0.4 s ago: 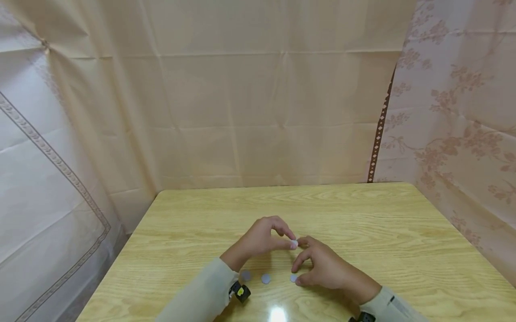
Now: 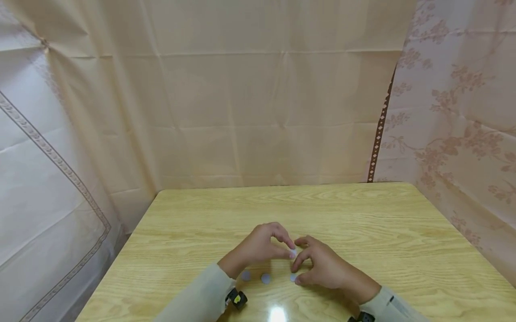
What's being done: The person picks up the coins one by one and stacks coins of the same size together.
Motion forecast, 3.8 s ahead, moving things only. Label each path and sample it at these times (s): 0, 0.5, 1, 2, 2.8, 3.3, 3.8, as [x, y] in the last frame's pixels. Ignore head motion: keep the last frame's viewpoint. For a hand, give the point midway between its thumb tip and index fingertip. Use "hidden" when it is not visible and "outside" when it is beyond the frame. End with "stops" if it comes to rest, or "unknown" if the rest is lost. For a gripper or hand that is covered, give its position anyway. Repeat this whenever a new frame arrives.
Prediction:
small silver coin: [293, 253] [293, 269] [292, 275] stops
left hand: [295, 254] [296, 270] [293, 276] stops

